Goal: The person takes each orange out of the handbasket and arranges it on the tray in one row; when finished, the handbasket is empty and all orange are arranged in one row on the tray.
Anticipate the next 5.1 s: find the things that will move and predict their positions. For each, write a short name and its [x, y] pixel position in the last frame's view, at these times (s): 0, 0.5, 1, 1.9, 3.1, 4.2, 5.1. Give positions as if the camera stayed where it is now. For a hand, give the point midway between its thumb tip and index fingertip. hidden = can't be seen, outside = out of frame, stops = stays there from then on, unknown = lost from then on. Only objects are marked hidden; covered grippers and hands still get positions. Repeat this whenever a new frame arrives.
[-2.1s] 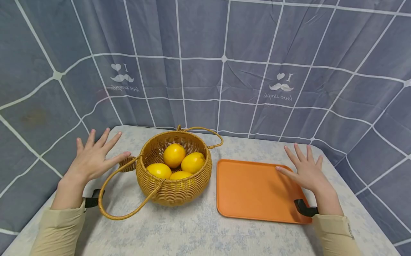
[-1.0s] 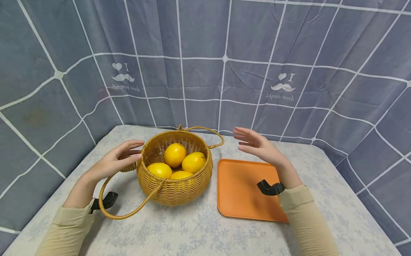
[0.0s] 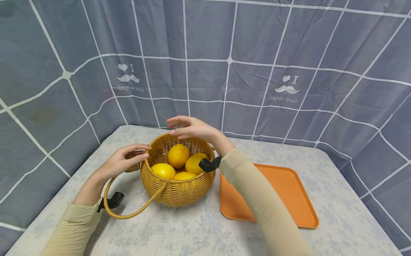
yellow orange: [179, 155] [179, 155] [178, 156] [177, 160] [175, 154] [219, 128] [237, 163]
right hand: [166, 127] [163, 136] [166, 148] [171, 159] [170, 155] [221, 128] [236, 162]

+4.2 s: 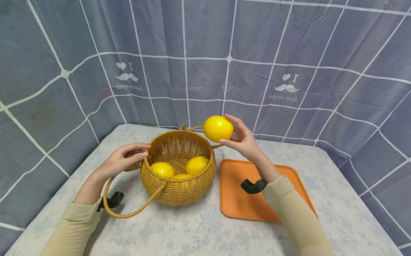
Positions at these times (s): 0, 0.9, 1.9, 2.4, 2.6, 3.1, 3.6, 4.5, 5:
yellow orange: [218, 129] [236, 162] [233, 170] [233, 171] [233, 172] [232, 173] stops
right hand: [220, 128] [235, 162] [231, 170] [231, 171] [230, 170] [228, 172] stops

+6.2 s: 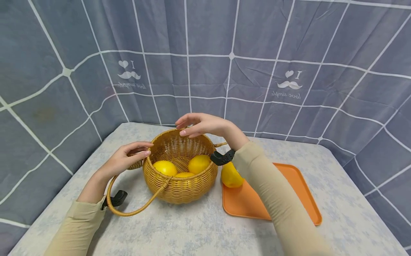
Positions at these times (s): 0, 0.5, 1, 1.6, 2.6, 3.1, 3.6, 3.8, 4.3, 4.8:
yellow orange: [165, 169] [165, 169] [165, 169] [165, 169] [169, 167] [170, 166] [170, 166] [171, 165] [171, 164] [172, 159]
right hand: [177, 130] [165, 144] [158, 159] [158, 166] [160, 163] [162, 165] [164, 166] [166, 166] [167, 165] [168, 157]

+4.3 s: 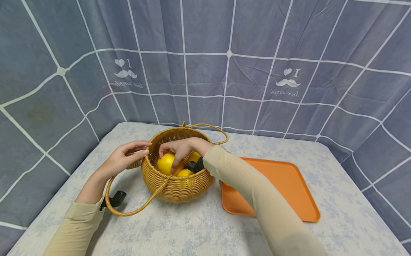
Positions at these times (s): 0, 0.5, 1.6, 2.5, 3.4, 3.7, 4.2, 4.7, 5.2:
yellow orange: [168, 164] [169, 159] [220, 137] [260, 159] [257, 176] stops
right hand: [164, 165] [165, 158] [220, 135] [261, 158] [258, 172] stops

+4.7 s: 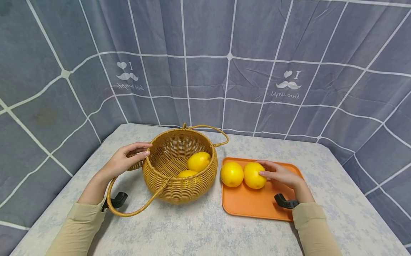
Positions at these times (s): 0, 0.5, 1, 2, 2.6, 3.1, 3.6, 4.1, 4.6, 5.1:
right hand: [256, 169] [255, 171] [257, 173] [257, 170] [259, 169] [255, 152] [218, 136] [179, 136] [170, 153] [174, 161]

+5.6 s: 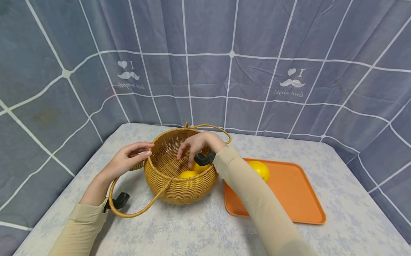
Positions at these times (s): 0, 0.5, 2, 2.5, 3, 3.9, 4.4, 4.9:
yellow orange: [200, 167] [199, 169] [188, 175] [181, 176] [177, 175] [177, 175] stops
yellow orange: [188, 175] [182, 176] [165, 170] [164, 164] [173, 154] [167, 163] stops
right hand: [181, 164] [182, 165] [182, 175] [175, 175] stops

